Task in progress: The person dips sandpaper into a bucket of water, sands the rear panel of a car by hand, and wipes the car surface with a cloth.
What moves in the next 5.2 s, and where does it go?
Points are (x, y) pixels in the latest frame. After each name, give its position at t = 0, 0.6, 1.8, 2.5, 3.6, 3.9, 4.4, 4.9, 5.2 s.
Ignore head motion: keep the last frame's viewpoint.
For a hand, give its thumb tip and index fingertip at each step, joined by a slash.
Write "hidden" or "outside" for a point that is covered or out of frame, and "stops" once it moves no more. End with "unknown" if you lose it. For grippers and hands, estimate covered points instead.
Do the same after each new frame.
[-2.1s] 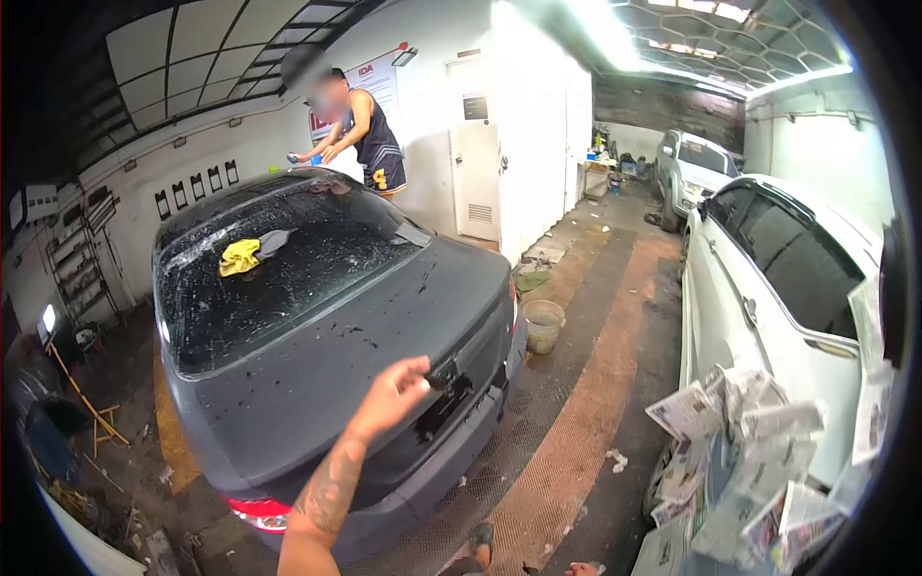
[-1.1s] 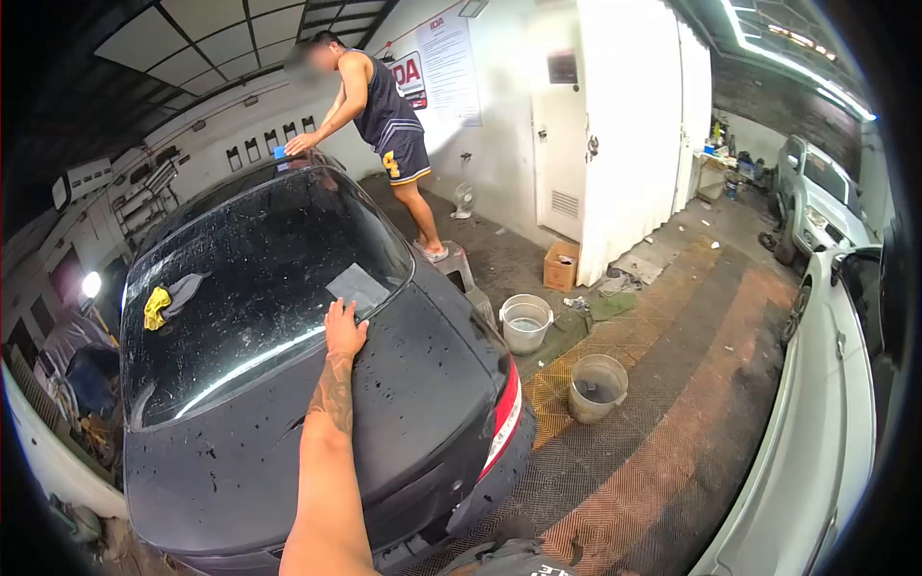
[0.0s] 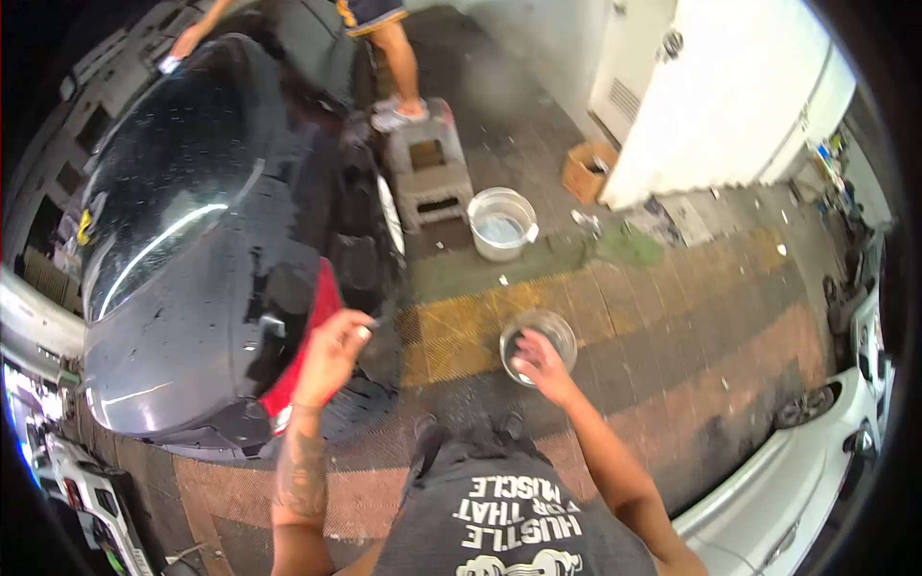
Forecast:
gray sandpaper sheet: (370, 324) (477, 405) hidden hidden (406, 356) (428, 323) (419, 319) (476, 317) (458, 312)
dark gray cloth: hidden hidden hidden hidden (264, 305) (263, 284) (296, 220) (289, 299) (285, 324)
left hand: (366, 335)/(367, 326) (462, 401)/(455, 373) unknown
right hand: (515, 364)/(524, 333) (492, 397)/(487, 392) unknown

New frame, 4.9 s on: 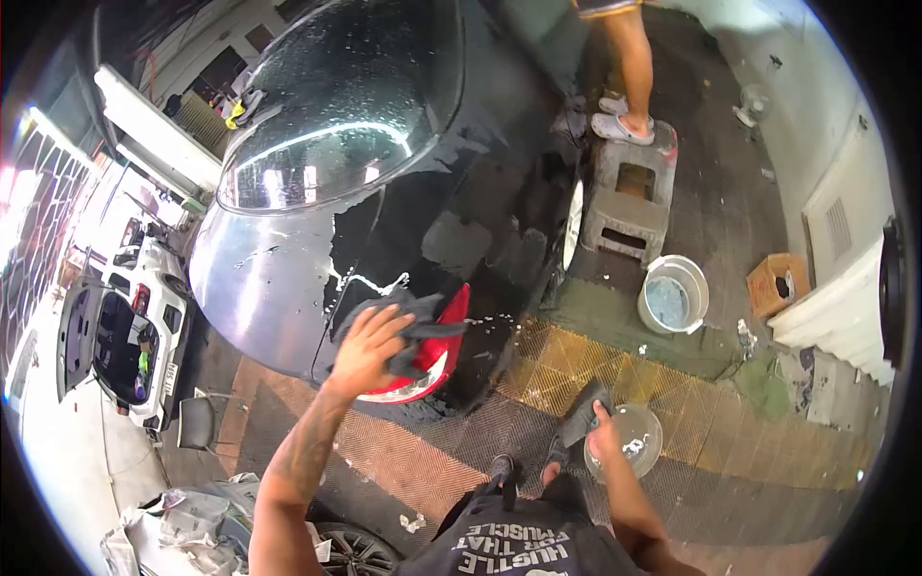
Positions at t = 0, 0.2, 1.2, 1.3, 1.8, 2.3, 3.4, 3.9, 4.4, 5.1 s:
gray sandpaper sheet: (583, 413) (575, 392) (483, 328) (492, 313) (532, 313) (554, 219) (538, 224) (525, 246) (537, 235) (288, 244)
dark gray cloth: (401, 327) (380, 347) (413, 279) (423, 262) (479, 207) (452, 206) (461, 203) (457, 194) (366, 265) (289, 303)
left hand: (397, 364)/(399, 347) (379, 382)/(377, 360) (417, 311)/(420, 238) (430, 285)/(432, 226) (487, 207)/(501, 190) (461, 205)/(469, 183) (464, 207)/(476, 177) (458, 207)/(468, 177) (360, 280)/(351, 244) (279, 399)/(248, 379)
right hand: (595, 403)/(588, 400) (569, 394)/(568, 390) (468, 338)/(487, 318) (478, 323)/(498, 302) (534, 318)/(529, 302) (540, 228)/(549, 214) (525, 238)/(549, 229) (529, 242)/(535, 237) (539, 216)/(544, 208) (313, 309)/(297, 279)

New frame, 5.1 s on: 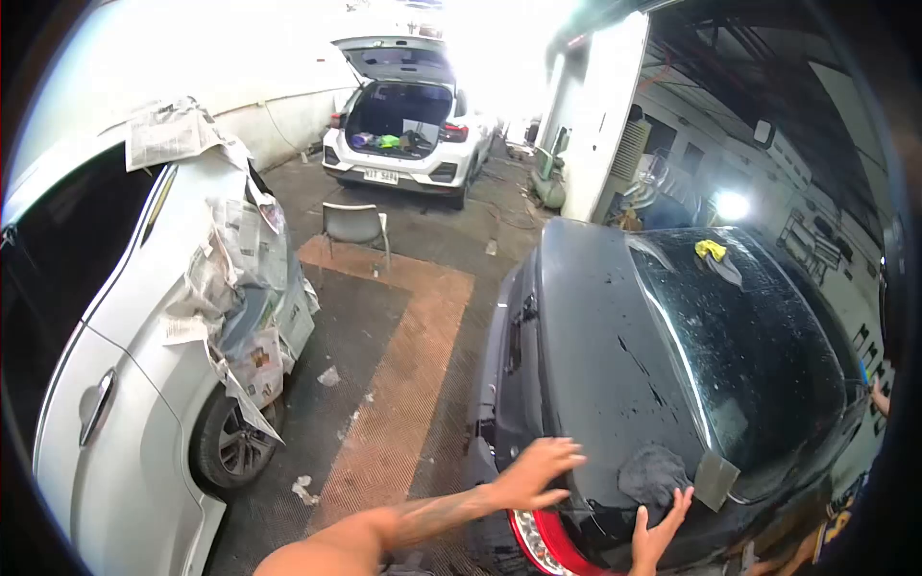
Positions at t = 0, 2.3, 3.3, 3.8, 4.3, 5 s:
left hand: (560, 495)/(575, 456) (399, 214)/(397, 219) (381, 170)/(380, 173) unknown
right hand: (658, 509)/(682, 489) (455, 206)/(456, 209) (421, 142)/(423, 141) unknown

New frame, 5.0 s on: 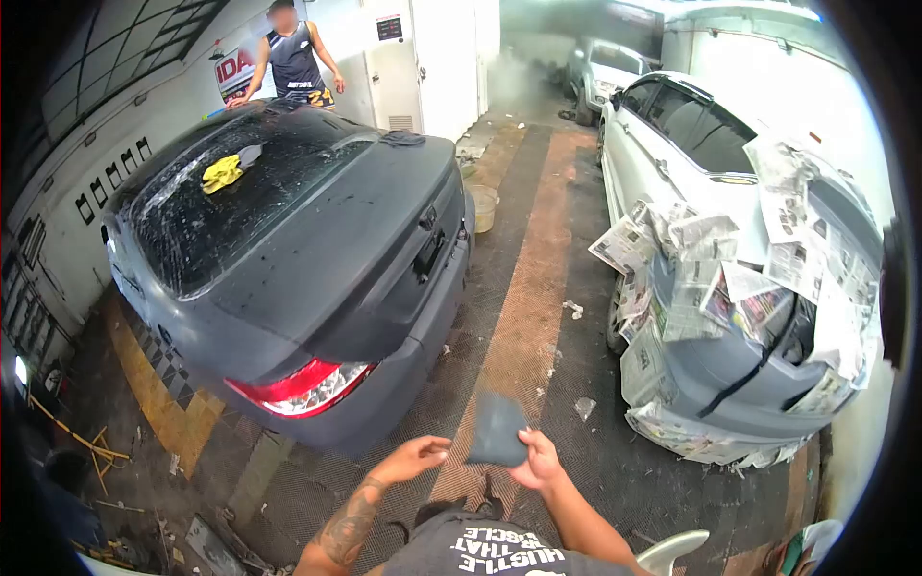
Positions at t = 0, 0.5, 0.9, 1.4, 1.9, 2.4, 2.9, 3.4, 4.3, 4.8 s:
dark gray cloth: (402, 138) (402, 138) (402, 138) (408, 139) (422, 139) (428, 140) (417, 136) stops
dark gray sandpaper sheet: (498, 431) (529, 251) (576, 207) (537, 156) (469, 139) (430, 130) (421, 137) (428, 138) (421, 139) (407, 139)
left hand: (445, 455)/(449, 442) (464, 220)/(464, 214) (476, 140)/(470, 129) (417, 129)/(396, 123) (425, 129)/(418, 127) (444, 132)/(428, 128) (425, 128)/(418, 125) (416, 126)/(408, 115) (423, 128)/(416, 126) (422, 127)/(415, 126)
right hand: (524, 433)/(500, 420) (545, 247)/(530, 249) (585, 202)/(575, 203) (544, 151)/(536, 155) (472, 136)/(468, 142) (435, 131)/(424, 129) (423, 136)/(414, 137) (428, 136)/(419, 136) (422, 137)/(414, 139) (409, 138)/(402, 142)

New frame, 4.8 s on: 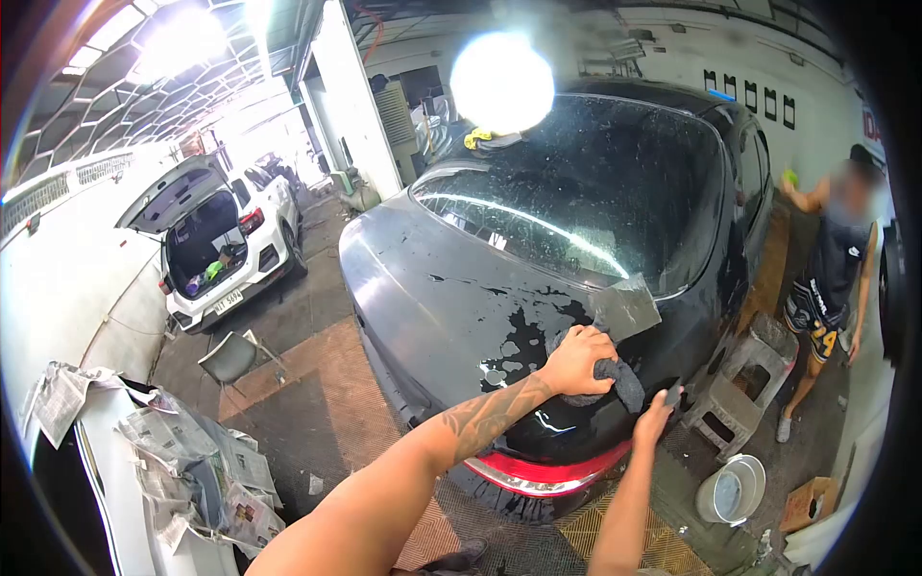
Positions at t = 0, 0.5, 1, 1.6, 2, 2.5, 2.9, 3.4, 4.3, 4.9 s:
dark gray cloth: (605, 374) (607, 376) (619, 379) (617, 374) (620, 375) (620, 375) (615, 374) (609, 372) (604, 440) (593, 442)
dark gray sandpaper sheet: (673, 395) (674, 394) (650, 426) (661, 418) (656, 417) (629, 450) (616, 461) (650, 444) (626, 473) (621, 477)
left hand: (608, 385)/(611, 364) (610, 380)/(611, 359) (612, 380)/(614, 362) (612, 380)/(614, 363) (613, 379)/(615, 363) (613, 379)/(616, 363) (611, 377)/(615, 362) (610, 373)/(614, 358) (595, 463)/(622, 448) (583, 482)/(598, 483)
right hand: (660, 394)/(676, 387) (660, 392)/(671, 387) (649, 421)/(663, 411) (649, 425)/(651, 420) (635, 430)/(643, 419) (639, 432)/(649, 418) (616, 454)/(622, 446) (639, 447)/(630, 444) (622, 476)/(640, 458) (605, 484)/(627, 465)

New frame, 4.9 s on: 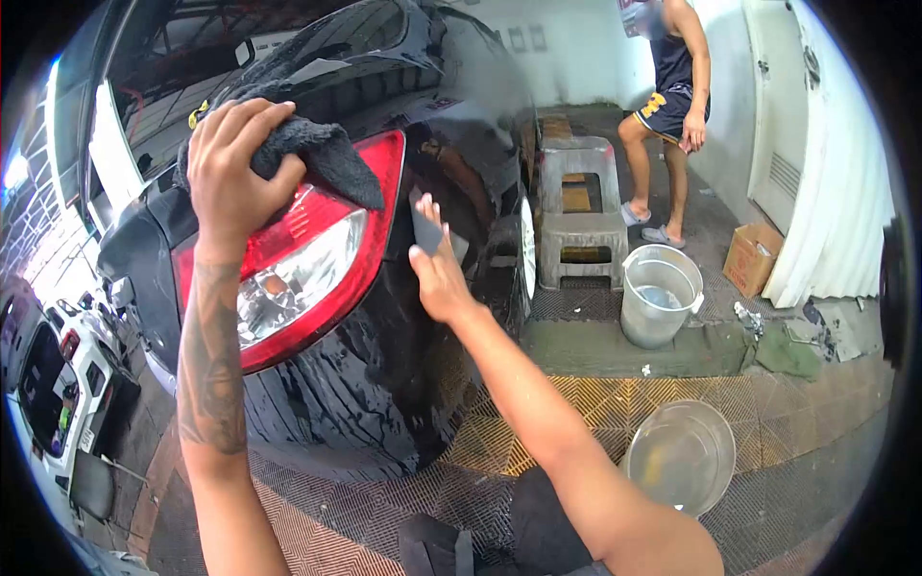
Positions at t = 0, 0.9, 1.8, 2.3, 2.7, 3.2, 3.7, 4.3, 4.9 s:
dark gray cloth: (303, 151) (357, 164) (239, 115) (245, 119) stops
dark gray sandpaper sheet: (428, 230) (423, 265) (410, 251) (403, 245) (419, 225) (403, 275) (403, 286) (402, 288) (415, 268)
left hand: (282, 152)/(289, 107) (388, 182)/(386, 148) (235, 96)/(208, 79) (237, 95)/(206, 83) (241, 97)/(214, 95) stops
right hand: (413, 255)/(421, 208) (403, 282)/(420, 238) (397, 257)/(408, 204) (388, 274)/(397, 217) (406, 248)/(415, 201) (391, 290)/(399, 229) (393, 299)/(398, 238) (394, 302)/(396, 242) (407, 284)/(416, 230)

